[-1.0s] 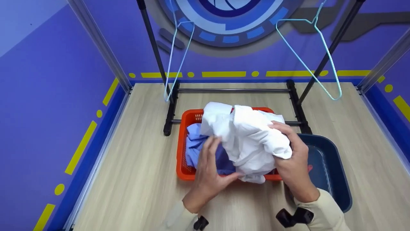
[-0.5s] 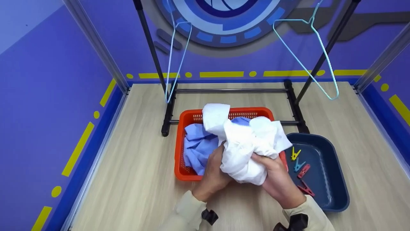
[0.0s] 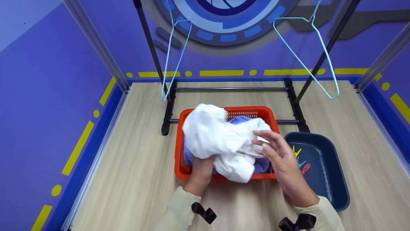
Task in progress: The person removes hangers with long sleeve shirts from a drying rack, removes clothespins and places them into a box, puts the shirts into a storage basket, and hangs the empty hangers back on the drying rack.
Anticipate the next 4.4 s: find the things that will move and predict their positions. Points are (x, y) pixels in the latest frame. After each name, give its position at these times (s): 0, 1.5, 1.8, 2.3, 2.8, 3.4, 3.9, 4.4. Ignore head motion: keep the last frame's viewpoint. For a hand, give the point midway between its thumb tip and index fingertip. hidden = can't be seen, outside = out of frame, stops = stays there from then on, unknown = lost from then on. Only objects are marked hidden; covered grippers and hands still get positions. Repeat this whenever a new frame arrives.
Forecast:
white long-sleeve shirt: (224, 141) (227, 139) (230, 145) stops
left hand: (220, 148) (221, 141) (222, 149) (224, 154) (224, 154) (226, 158) (222, 168) (220, 166)
right hand: (262, 141) (252, 141) (256, 143) (255, 143) (246, 155) (248, 159) (276, 163) (287, 187)

